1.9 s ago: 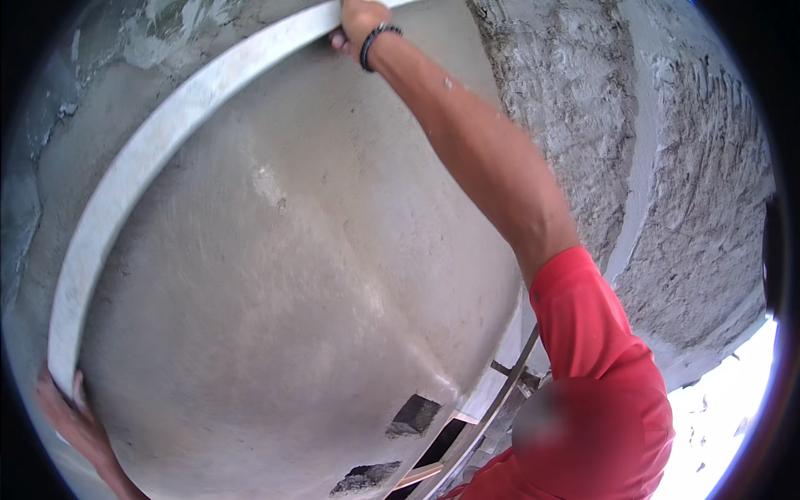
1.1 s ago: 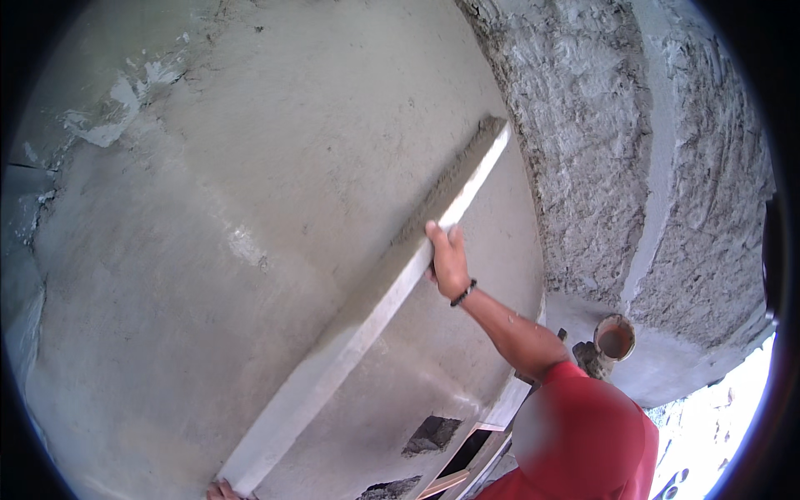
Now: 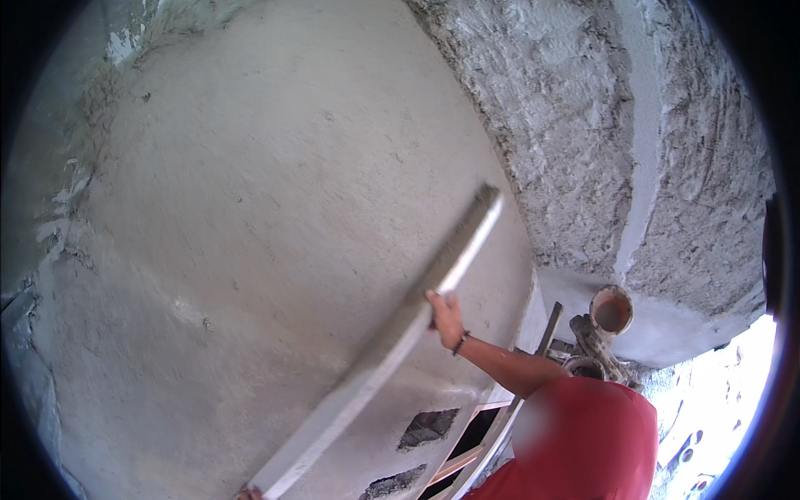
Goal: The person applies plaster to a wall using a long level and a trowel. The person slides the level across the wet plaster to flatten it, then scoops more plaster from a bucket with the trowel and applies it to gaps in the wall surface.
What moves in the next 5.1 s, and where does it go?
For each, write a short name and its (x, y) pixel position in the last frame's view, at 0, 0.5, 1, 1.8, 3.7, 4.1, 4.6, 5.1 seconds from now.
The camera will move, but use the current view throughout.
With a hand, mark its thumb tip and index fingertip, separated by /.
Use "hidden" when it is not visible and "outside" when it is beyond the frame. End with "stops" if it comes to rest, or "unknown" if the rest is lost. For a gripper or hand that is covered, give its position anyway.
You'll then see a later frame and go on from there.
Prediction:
long aluminum screed level: (381, 356) (384, 305) (320, 264) (192, 246) (154, 420) (369, 458) (461, 476) (547, 399)
left hand: (279, 495)/(253, 490) (291, 471)/(267, 468) (252, 475)/(226, 471) (185, 454)/(159, 457) outside outside outside (469, 453)/(465, 396)
right hand: (429, 293)/(432, 297) (431, 225)/(434, 231) (362, 161)/(376, 168) (262, 60)/(297, 71) (139, 389)/(185, 347) (419, 423)/(416, 412) (542, 404)/(525, 406) (567, 405)/(567, 407)

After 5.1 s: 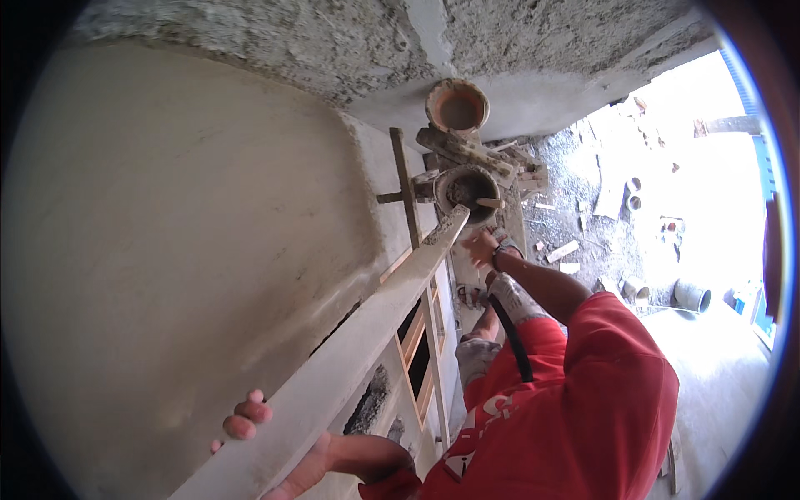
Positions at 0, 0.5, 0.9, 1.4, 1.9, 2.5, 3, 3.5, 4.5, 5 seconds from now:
long aluminum screed level: (362, 340) (335, 299) (331, 325) (372, 289) (396, 285) (390, 299) (392, 280) (398, 289) (414, 289) (403, 299)
wooden-handled trowel: (484, 203) (484, 203) (478, 204) (499, 199) (459, 252) (480, 224) (465, 229) (476, 209) (495, 219) (471, 202)
left hand: outside/(212, 444) (279, 398)/(242, 348) (291, 421)/(252, 366) (325, 402)/(276, 334) (346, 423)/(299, 349) (246, 499)/(204, 433) (269, 468)/(215, 393) (240, 446)/(225, 432) (339, 461)/(344, 458) outside
right hand: (461, 242)/(464, 242) (476, 206)/(480, 202) (486, 212)/(488, 209) (513, 237)/(510, 220) (484, 292)/(477, 274) (485, 229)/(488, 221) (486, 267)/(482, 249) (484, 237)/(487, 226) (532, 243)/(509, 227) (497, 211)/(493, 207)

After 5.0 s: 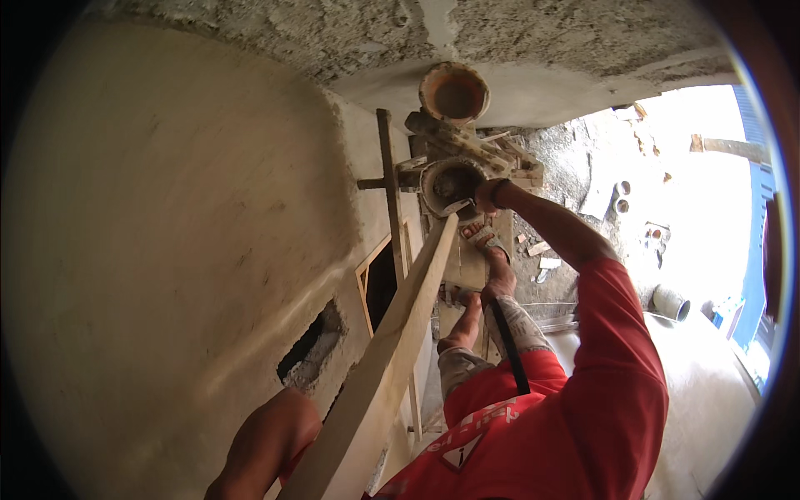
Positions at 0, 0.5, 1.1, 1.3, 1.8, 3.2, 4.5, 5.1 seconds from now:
long aluminum screed level: (388, 362) (331, 401) outside (308, 478) (230, 385) (87, 444) hidden hidden
wooden-handled trowel: (460, 205) (438, 194) (456, 202) (456, 202) hidden hidden hidden hidden
right hand: (486, 211)/(481, 207) (471, 212)/(473, 208) (397, 284)/(397, 297) (359, 300)/(349, 305) (213, 245)/(218, 242) unknown

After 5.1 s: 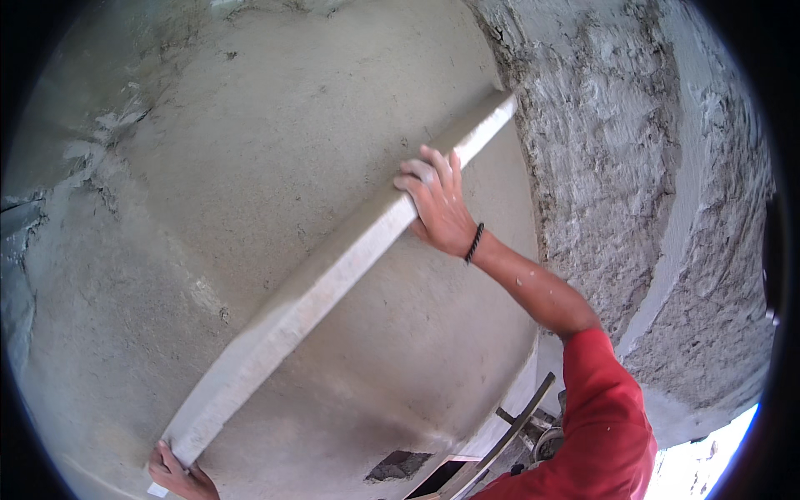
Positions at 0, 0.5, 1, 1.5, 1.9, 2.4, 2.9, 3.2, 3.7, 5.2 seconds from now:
long aluminum screed level: (310, 290) (225, 175) (234, 208) (189, 175) (242, 282) (141, 239) (113, 214) (244, 313) (383, 384) (362, 312)
left hand: (178, 450)/(151, 437) (119, 398)/(91, 382) (127, 411)/(98, 398) (108, 414)/(79, 400) (140, 455)/(113, 440) (87, 432)/(64, 417) (72, 416)/(51, 398) (145, 455)/(122, 439) (273, 487)/(257, 476) (243, 459)/(214, 449)
right hand: (402, 206)/(393, 170) (354, 90)/(355, 45) (348, 118)/(346, 73) (304, 91)/(300, 45) (338, 198)/(324, 163) (256, 135)/(241, 94) (253, 121)/(240, 76) (372, 198)/(350, 169) (460, 322)/(450, 305) (462, 224)/(442, 209)

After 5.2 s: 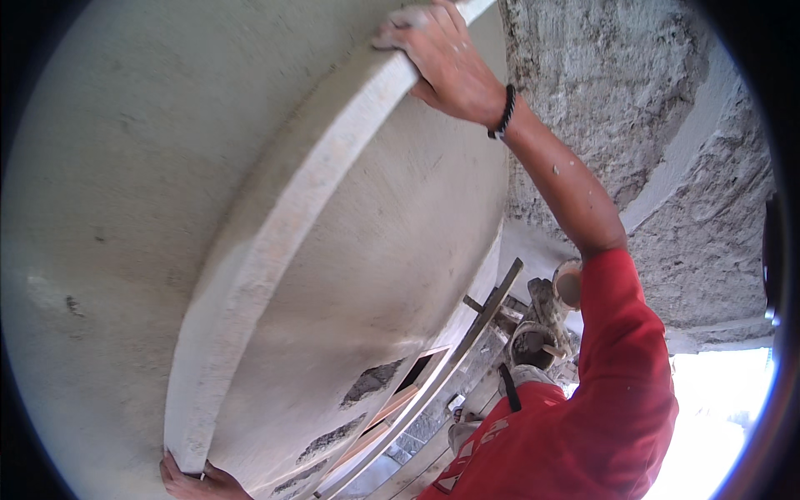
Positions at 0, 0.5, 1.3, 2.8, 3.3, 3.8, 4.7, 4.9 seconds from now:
long aluminum screed level: (265, 225) (386, 297) (422, 319) (415, 300) (430, 324) (434, 324) (430, 341) (428, 333)
left hand: (197, 453)/(166, 454) (305, 428)/(278, 423) (354, 402)/(350, 394) (343, 401)/(333, 398) (374, 385)/(380, 374) (392, 378)/(393, 368) (387, 396)/(386, 386) (386, 396)/(384, 387)
right hand: (416, 69)/(384, 44) (454, 212)/(446, 199) (461, 268)/(461, 260) (457, 247)/(458, 242) (462, 293)/(460, 282) (474, 281)/(477, 271) (459, 297)/(456, 296) (459, 285)/(459, 284)

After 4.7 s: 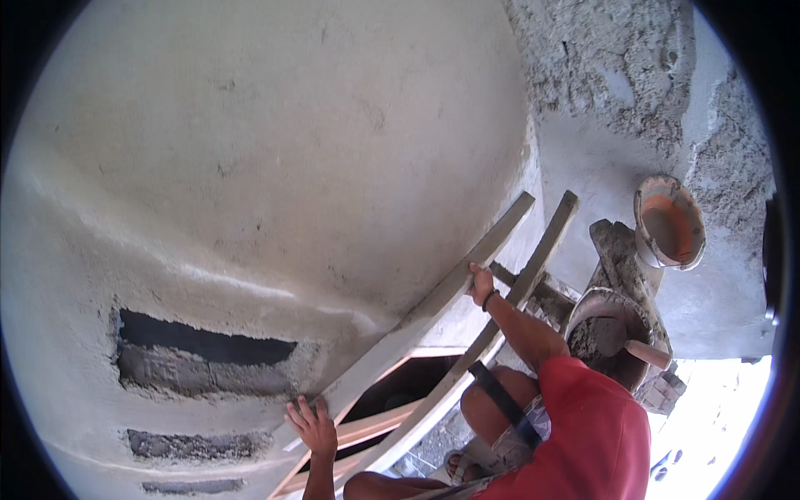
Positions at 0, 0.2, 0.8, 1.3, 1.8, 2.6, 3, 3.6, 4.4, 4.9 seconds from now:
long aluminum screed level: (410, 331) (400, 311) (392, 268) (390, 262) (389, 271) (391, 277) (367, 242) (365, 236) (330, 199) (376, 266)
left hand: (322, 416)/(315, 399) (313, 415)/(304, 399) (308, 406)/(293, 386) (306, 410)/(289, 388) (305, 406)/(289, 385) (304, 413)/(289, 391) (299, 406)/(279, 385) (296, 403)/(277, 382) (289, 398)/(263, 373) (312, 408)/(294, 389)
right hand: (471, 258)/(469, 258) (465, 230)/(468, 231) (457, 168)/(464, 171) (449, 163)/(468, 163) (458, 174)/(466, 175) (455, 186)/(468, 181) (426, 126)/(443, 128) (426, 122)/(440, 126) (385, 53)/(412, 62) (430, 157)/(447, 156)

